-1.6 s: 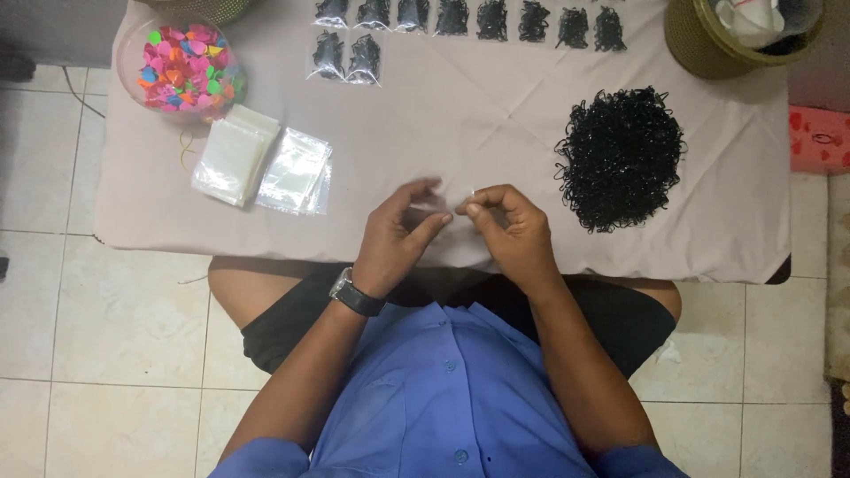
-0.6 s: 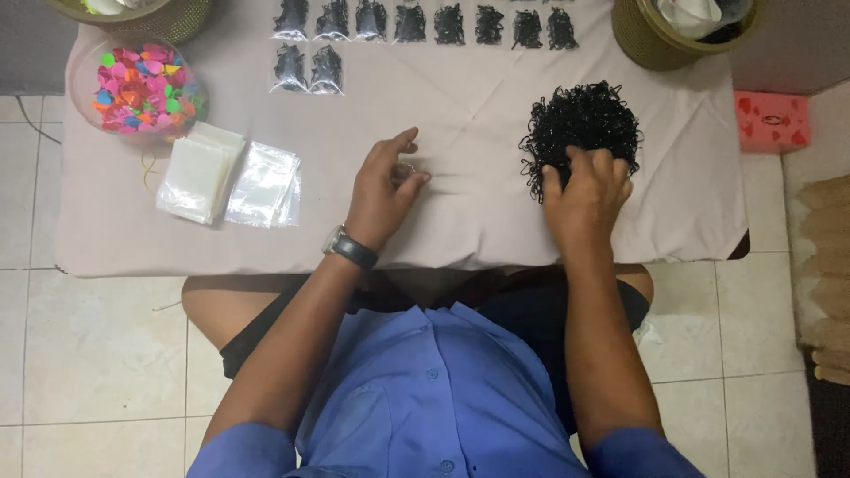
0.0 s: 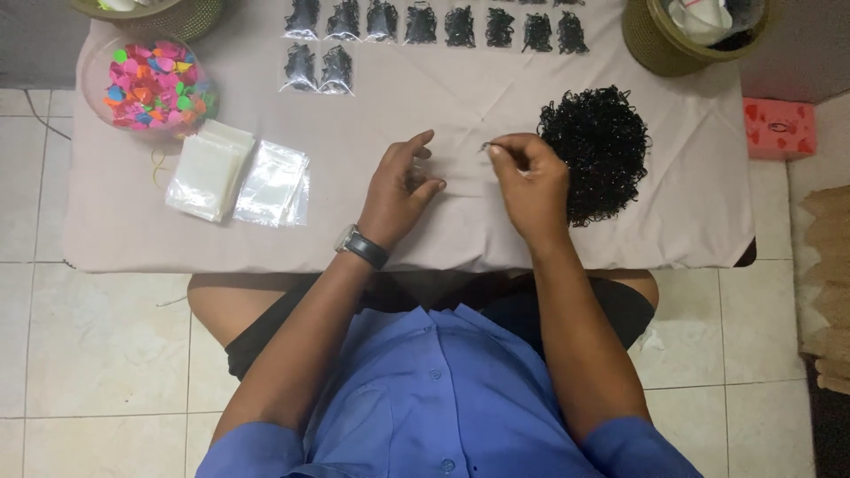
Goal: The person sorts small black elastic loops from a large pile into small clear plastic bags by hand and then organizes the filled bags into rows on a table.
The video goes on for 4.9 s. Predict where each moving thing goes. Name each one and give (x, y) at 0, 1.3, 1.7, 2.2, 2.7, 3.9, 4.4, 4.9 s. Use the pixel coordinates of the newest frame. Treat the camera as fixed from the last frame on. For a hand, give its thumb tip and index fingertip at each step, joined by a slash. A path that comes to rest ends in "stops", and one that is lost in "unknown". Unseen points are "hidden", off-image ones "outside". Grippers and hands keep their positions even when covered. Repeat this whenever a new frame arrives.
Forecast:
small clear plastic bag: (422, 174) (426, 166) (427, 167) (431, 170) (433, 170) (436, 172) (435, 171) (417, 157)
black elastic loop: hidden (480, 134) (457, 138) hidden hidden hidden hidden hidden
left hand: (441, 182)/(430, 131) (449, 175)/(432, 126) (451, 178)/(433, 128) (451, 181)/(437, 128) (445, 176)/(441, 128) (448, 182)/(445, 129) (449, 182)/(447, 132) (434, 161)/(424, 114)
right hand: (494, 149)/(494, 143) (486, 136)/(486, 137) (465, 137)/(461, 141) (448, 171)/(441, 157) (449, 175)/(443, 159) (454, 161)/(439, 154) (452, 166)/(438, 152) (561, 150)/(573, 135)

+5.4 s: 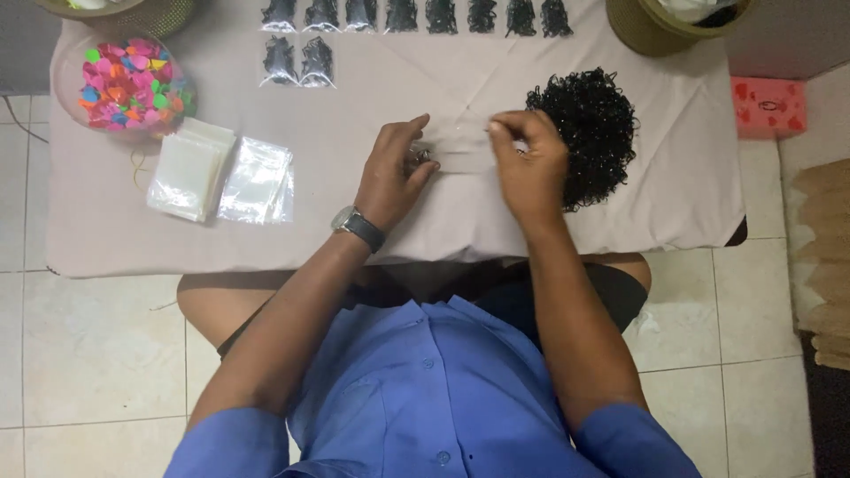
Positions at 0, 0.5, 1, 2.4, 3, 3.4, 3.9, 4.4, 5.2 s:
black elastic loop: hidden hidden hidden hidden (567, 129) (447, 128) (435, 137) stops
right hand: (494, 129)/(495, 123) (529, 144)/(547, 119) (574, 139)/(575, 137) (537, 132)/(550, 110) (561, 132)/(563, 128) (455, 126)/(453, 121) (455, 124)/(451, 120) (564, 139)/(568, 132) (467, 123)/(465, 114)

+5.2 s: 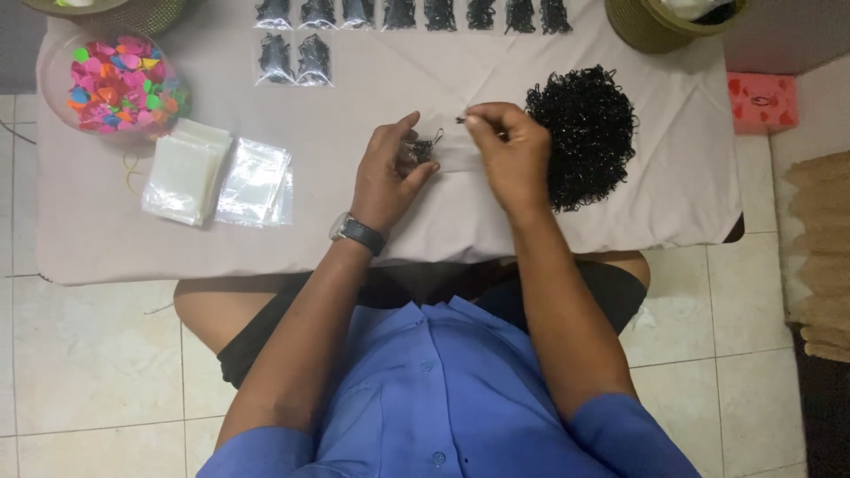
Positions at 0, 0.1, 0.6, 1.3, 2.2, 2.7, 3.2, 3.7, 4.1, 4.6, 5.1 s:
black elastic loop: (461, 119) (440, 131) hidden hidden hidden hidden hidden hidden hidden hidden hidden
black elastic loop: hidden hidden hidden hidden hidden hidden hidden hidden hidden (512, 123) (443, 131)
right hand: (470, 121)/(467, 112) (450, 124)/(448, 115) (555, 154)/(562, 146) (473, 120)/(471, 111) (507, 113)/(506, 96) (556, 130)/(556, 127) (459, 122)/(455, 118) (454, 108)/(447, 105) (554, 142)/(561, 133) (521, 130)/(520, 128) (455, 126)/(451, 125)

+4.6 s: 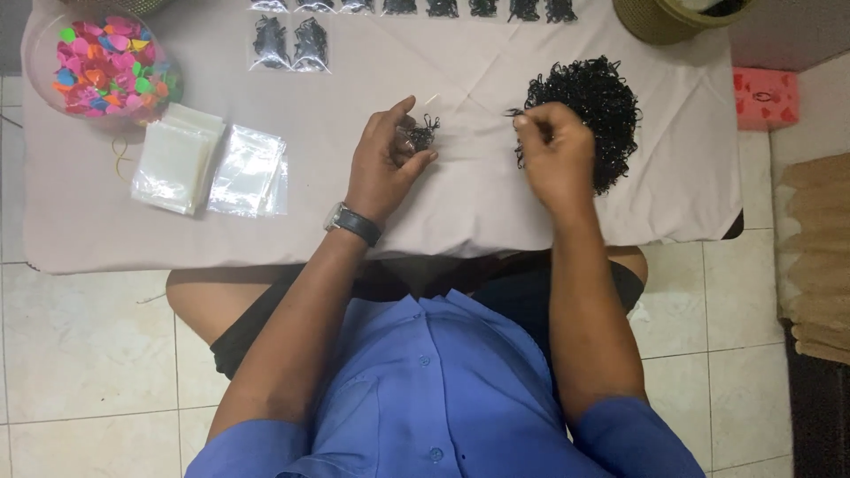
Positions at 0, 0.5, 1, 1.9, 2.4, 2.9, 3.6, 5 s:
black elastic loop: (513, 113) (442, 120) hidden hidden hidden hidden hidden hidden
black elastic loop: hidden hidden hidden (469, 105) (443, 107) (433, 124) hidden hidden
left hand: (431, 152)/(409, 99) (431, 157)/(414, 102) (429, 154)/(411, 100) (431, 154)/(411, 101) (429, 155)/(410, 100) (431, 158)/(411, 101) (427, 154)/(407, 96) (436, 162)/(430, 135)
right hand: (522, 120)/(521, 119) (455, 115)/(451, 114) (510, 116)/(509, 106) (478, 113)/(477, 113) (445, 115)/(447, 114) (438, 107)/(443, 111) (439, 135)/(434, 115) (443, 140)/(437, 135)

